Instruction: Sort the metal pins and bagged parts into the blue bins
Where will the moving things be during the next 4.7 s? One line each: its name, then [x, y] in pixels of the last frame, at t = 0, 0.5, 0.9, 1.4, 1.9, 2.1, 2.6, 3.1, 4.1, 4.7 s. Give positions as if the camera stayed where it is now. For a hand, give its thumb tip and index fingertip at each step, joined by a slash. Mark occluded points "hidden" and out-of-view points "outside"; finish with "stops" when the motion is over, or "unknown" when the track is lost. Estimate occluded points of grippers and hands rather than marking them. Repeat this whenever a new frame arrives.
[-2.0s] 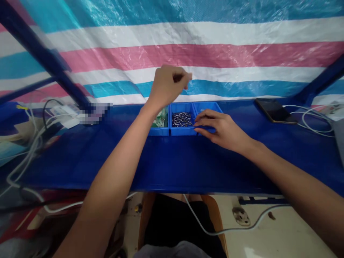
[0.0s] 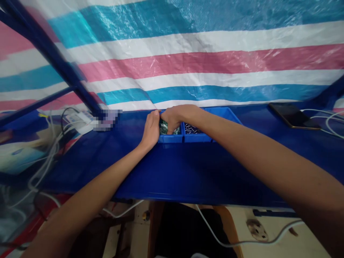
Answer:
bunch of green bagged parts: [166, 128] [176, 137] [188, 150] [185, 156] [186, 155] [187, 156] [187, 155] [206, 153] [205, 157] [203, 159]
small bunch of green bagged parts: hidden hidden [170, 126] [172, 126] [174, 126] [174, 124] [167, 104] [193, 167] [186, 177] [191, 173]
left hand: [156, 111]/[162, 112] [151, 109]/[162, 111] [166, 117]/[168, 114] unknown

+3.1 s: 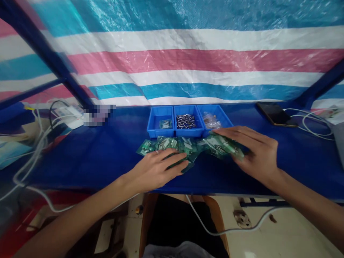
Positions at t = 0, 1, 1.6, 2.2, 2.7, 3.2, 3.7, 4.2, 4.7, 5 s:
bunch of green bagged parts: [192, 146] [192, 151] [191, 153] [194, 152] stops
small bunch of green bagged parts: [182, 161] [174, 170] [180, 166] stops
single green parts bag: [166, 124] [166, 124] [166, 124] [166, 124] [166, 124] [163, 117] [161, 110] [193, 148] stops
left hand: [180, 170]/[187, 165] [154, 169]/[156, 151] [172, 171]/[178, 151] [174, 177]/[181, 149] [170, 145]/[175, 133] [177, 135]/[179, 129] [174, 131]/[180, 130] [177, 117]/[177, 110] [179, 130]/[181, 123] [179, 131]/[181, 122]
right hand: [225, 139]/[209, 129] [212, 170]/[203, 150] [214, 169]/[205, 152] [218, 169]/[210, 151] [221, 160]/[214, 147] [167, 121]/[160, 121] [161, 116]/[159, 110] [188, 141]/[186, 135] [179, 123]/[179, 124] [183, 128]/[185, 130]

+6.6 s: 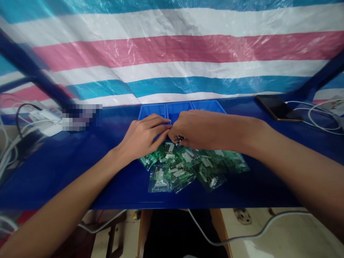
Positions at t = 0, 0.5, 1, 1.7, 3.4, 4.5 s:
left hand: [167, 130]/[171, 129] [171, 132]/[171, 128] [173, 135]/[169, 132] [173, 135]/[171, 124] [172, 133]/[173, 128] [175, 136]/[172, 131]
right hand: [182, 134]/[189, 143] [184, 126]/[194, 134] [156, 123]/[176, 135] [174, 128]/[174, 129] unknown

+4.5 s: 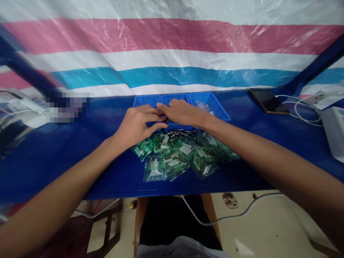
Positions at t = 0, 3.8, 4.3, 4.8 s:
right hand: [154, 113]/[163, 122] [171, 120]/[185, 121] [184, 118]/[178, 127] [185, 118]/[179, 126]

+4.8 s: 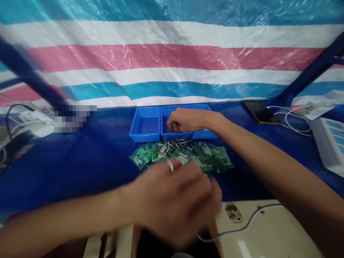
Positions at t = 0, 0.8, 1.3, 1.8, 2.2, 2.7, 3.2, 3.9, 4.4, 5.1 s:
left hand: [185, 201]/[197, 202] [160, 131]/[163, 128] [159, 130]/[155, 133] [164, 134]/[162, 129] [165, 137]/[157, 131] [167, 138]/[160, 131] [167, 138]/[161, 131] stops
right hand: [182, 128]/[177, 136] [173, 138]/[175, 148] unknown

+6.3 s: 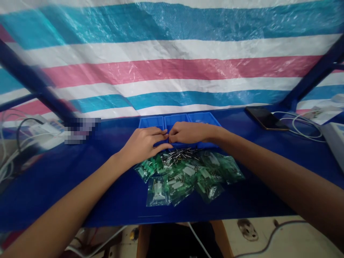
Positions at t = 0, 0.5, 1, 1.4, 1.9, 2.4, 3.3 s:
bunch of clear bagged parts: [207, 135] [207, 135] [207, 135] [207, 135] [207, 135] [187, 144] [150, 160]
left hand: [174, 148]/[167, 140] [173, 146]/[169, 139] [172, 145]/[166, 140] [172, 148]/[169, 136] [170, 149]/[168, 137] [171, 146]/[168, 138] [146, 179]/[150, 165]
right hand: [170, 140]/[176, 149] [169, 133]/[175, 141] [154, 134]/[173, 145] [190, 134]/[189, 134] [197, 131]/[191, 125] unknown

